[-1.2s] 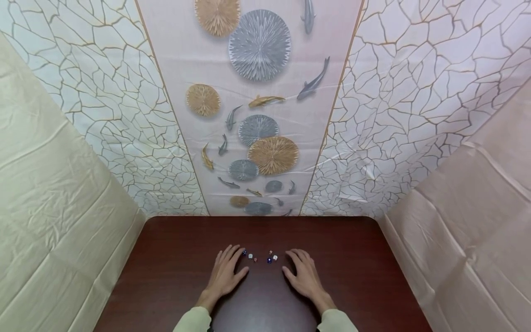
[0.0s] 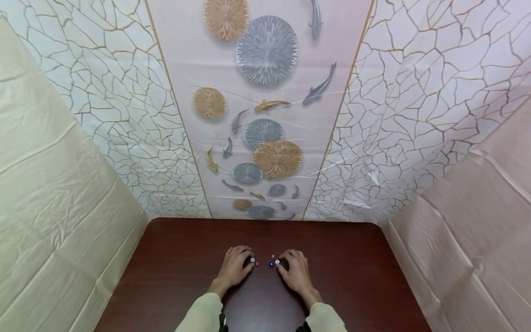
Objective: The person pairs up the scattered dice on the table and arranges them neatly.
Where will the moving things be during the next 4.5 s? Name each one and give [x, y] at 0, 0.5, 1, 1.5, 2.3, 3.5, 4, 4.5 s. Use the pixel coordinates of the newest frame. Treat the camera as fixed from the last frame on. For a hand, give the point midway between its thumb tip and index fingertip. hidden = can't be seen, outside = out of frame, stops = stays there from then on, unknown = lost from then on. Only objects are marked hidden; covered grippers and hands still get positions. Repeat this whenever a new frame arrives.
white die: [277, 262] [277, 262] [278, 262] [277, 273] [272, 292] stops
white die: [252, 260] [252, 260] [252, 260] [252, 260] [252, 259] [248, 266] [253, 285] [263, 290]
left hand: [260, 258] [259, 258] [259, 259] [258, 259] [258, 259] [256, 266] [260, 285] [269, 289]
right hand: [282, 260] [282, 261] [283, 261] [281, 271] [277, 291] stops

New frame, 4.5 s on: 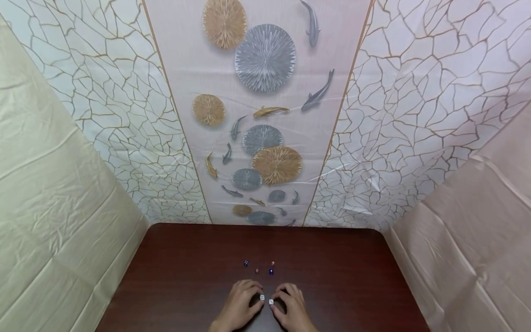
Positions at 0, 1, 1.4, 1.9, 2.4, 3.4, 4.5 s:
right hand: [276, 300] [277, 300] [276, 300] [276, 300] [276, 300] [287, 273] [278, 260]

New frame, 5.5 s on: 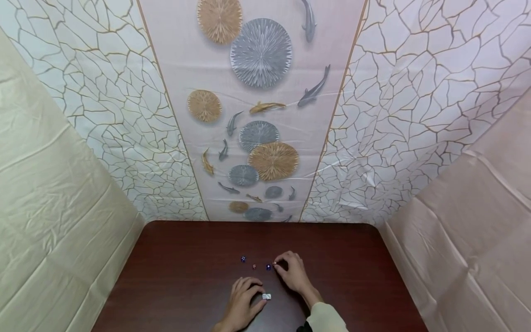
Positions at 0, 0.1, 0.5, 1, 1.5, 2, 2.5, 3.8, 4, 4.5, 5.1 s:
small red die: [275, 263] [275, 266] [274, 276] [270, 282] stops
small red die: [254, 267] [254, 267] [254, 267] [254, 267] [254, 267] [254, 267] [254, 267] [254, 266] [254, 266] [254, 267] [258, 277]
left hand: [272, 295] [272, 295] [271, 295] [272, 295] [272, 295] [272, 295] [266, 288] [259, 265] [259, 265] [260, 266] [264, 278]
right hand: [279, 263] [280, 265] [278, 275] [275, 281] stops

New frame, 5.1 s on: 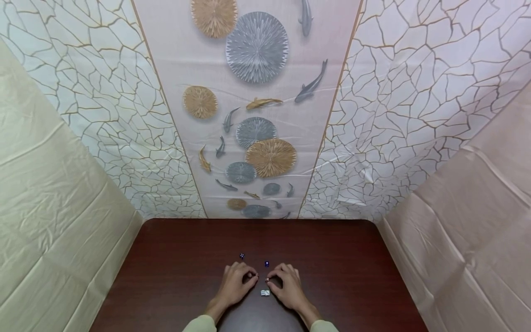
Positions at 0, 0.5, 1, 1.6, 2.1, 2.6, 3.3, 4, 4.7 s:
right hand: [272, 279] [273, 278] [272, 278] [272, 278] [272, 278] [272, 278] [272, 278] [272, 278] [278, 264]

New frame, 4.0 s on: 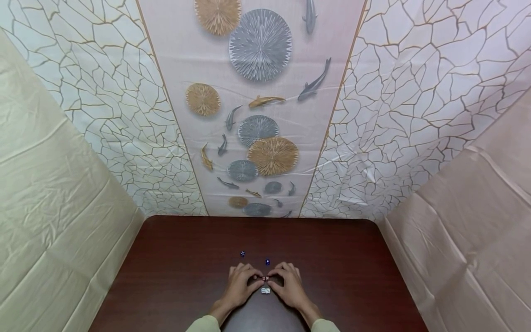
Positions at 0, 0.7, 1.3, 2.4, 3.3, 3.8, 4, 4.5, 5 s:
left hand: [269, 278] [269, 278] [269, 277] [269, 277] [268, 277] [256, 263] [251, 257] [247, 252] [249, 253]
right hand: [272, 276] [279, 263] [274, 260] [273, 266] stops

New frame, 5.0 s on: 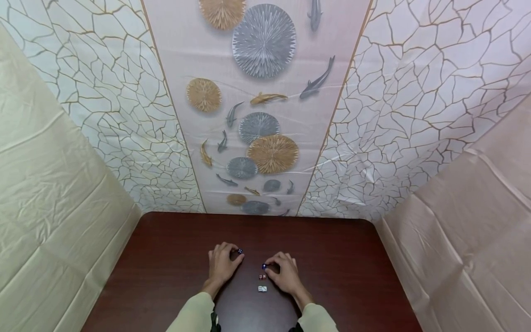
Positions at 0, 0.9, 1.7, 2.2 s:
blue die: [240, 251] [248, 259] [260, 266] [260, 266]
left hand: [247, 251] [255, 259] [266, 265] [266, 265]

